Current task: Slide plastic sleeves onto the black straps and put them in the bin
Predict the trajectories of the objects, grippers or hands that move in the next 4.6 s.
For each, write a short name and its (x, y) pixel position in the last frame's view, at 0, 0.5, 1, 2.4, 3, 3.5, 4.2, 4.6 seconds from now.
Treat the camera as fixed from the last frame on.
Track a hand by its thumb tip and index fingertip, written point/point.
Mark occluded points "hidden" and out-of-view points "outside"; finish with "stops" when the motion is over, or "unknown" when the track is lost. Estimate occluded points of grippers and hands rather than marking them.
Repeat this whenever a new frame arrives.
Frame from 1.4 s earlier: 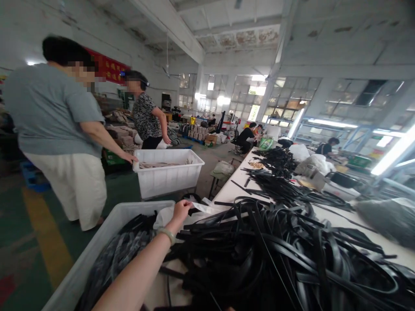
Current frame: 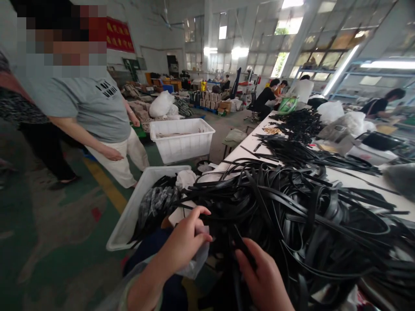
clear plastic sleeve: (196, 259) (198, 255) (200, 250) (150, 273) (131, 253) (148, 218) (174, 245) (203, 253)
black strap: (244, 250) (239, 245) (234, 241) (220, 267) (216, 258) (210, 263) (224, 271) (226, 249)
left hand: (208, 239)/(211, 216) (212, 251)/(203, 253) (205, 249)/(193, 257) (206, 256)/(208, 265) (191, 250)/(195, 259) (196, 257)/(198, 269) (213, 264)/(214, 272) (201, 241)/(201, 250)

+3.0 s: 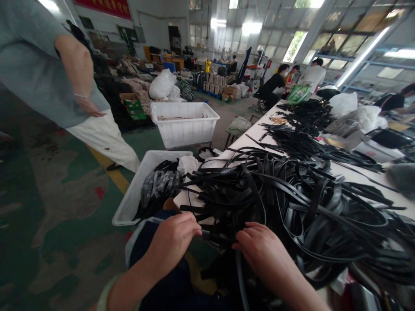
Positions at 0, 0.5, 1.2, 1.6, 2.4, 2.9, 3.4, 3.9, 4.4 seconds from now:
clear plastic sleeve: (140, 230) (155, 198) (181, 225) (212, 234) (235, 217) (197, 237) (199, 239) (160, 210) (132, 194)
black strap: (223, 239) (217, 243) (230, 251) (235, 231) (263, 222) (202, 236) (204, 237) (187, 199) (134, 189)
left hand: (198, 231)/(203, 238) (204, 237)/(206, 248) (220, 244)/(222, 251) (209, 222)/(210, 231) (191, 215)/(189, 223) (177, 238)/(178, 246) (181, 235)/(179, 241) (91, 253)/(89, 266) (112, 230)/(116, 241)
right hand: (234, 246)/(237, 252) (225, 254)/(233, 255) (240, 253)/(237, 252) (243, 233)/(249, 245) unknown

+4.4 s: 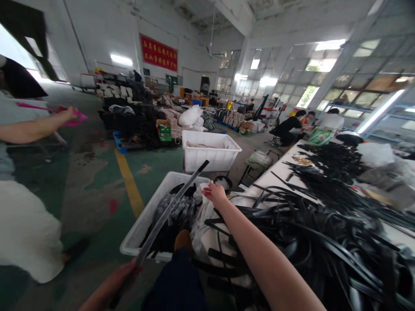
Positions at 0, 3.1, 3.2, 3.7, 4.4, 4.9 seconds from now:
clear plastic sleeve: hidden (250, 276) (247, 279) (242, 275) outside (194, 283)
black strap: hidden (327, 306) (318, 293) outside outside outside
left hand: (140, 261)/(137, 275) (256, 279)/(248, 291) (253, 285)/(243, 292) (249, 286)/(243, 289) outside (250, 304)/outside
right hand: (204, 184)/(204, 185) outside outside outside outside outside

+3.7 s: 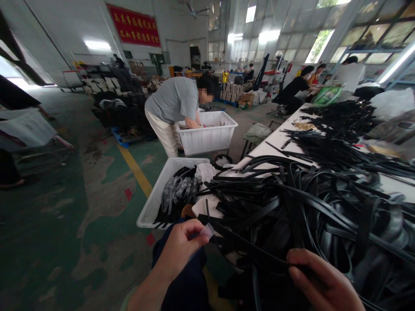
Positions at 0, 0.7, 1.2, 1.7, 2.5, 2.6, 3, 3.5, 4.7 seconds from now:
clear plastic sleeve: (207, 232) (217, 258) (161, 241) (155, 225) (160, 238) (165, 238) (167, 242) (206, 269) outside
black strap: (266, 253) (264, 266) (229, 254) (221, 248) (226, 251) (223, 249) (266, 267) (222, 249) (230, 251)
left hand: (211, 239)/(207, 242) (215, 258)/(219, 259) (211, 251)/(218, 260) (198, 247)/(201, 258) (208, 247)/(210, 257) (209, 243)/(212, 251) (229, 256)/(231, 254) (196, 245)/(192, 250) (221, 279)/(222, 272)
right hand: (290, 270)/(287, 261) (291, 272)/(290, 272) (241, 265)/(239, 258) (230, 253)/(234, 257) (239, 253)/(242, 266) (241, 254)/(239, 260) (243, 250)/(223, 236) (234, 261)/(226, 253) (214, 278)/(226, 292)

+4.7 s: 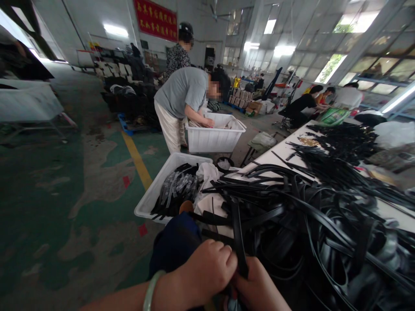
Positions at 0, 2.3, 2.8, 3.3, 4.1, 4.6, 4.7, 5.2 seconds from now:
clear plastic sleeve: hidden hidden hidden (242, 166) (214, 142) (151, 145) (154, 173) (247, 228)
right hand: (225, 269)/(234, 284) (213, 177)/(215, 170) (244, 225)/(244, 212) (238, 219)/(243, 205) (244, 177)/(247, 170) (227, 180)/(230, 165) (214, 207)/(214, 187) (243, 242)/(238, 233)

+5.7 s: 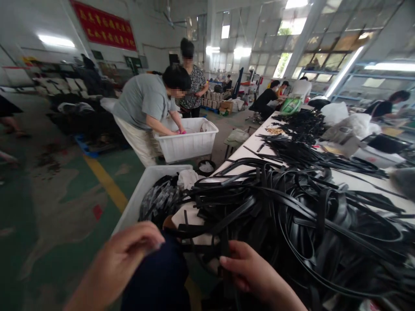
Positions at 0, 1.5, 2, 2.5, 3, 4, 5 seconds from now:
clear plastic sleeve: (154, 247) (127, 287) (106, 301) outside (146, 294) (216, 268) (192, 288)
black strap: (224, 246) (181, 241) (167, 257) (180, 266) (213, 266) (236, 260) (204, 290)
left hand: (163, 242)/(165, 246) (134, 284)/(127, 292) (121, 299)/(117, 306) outside (149, 296)/(149, 298) (154, 299)/(160, 305) (174, 290)/(158, 292)
right hand: (218, 256)/(222, 258) (153, 264)/(154, 300) (120, 303)/(109, 307) (134, 306)/(126, 291) (183, 269)/(174, 266) (276, 236)/(268, 249) (213, 291)/(214, 302)

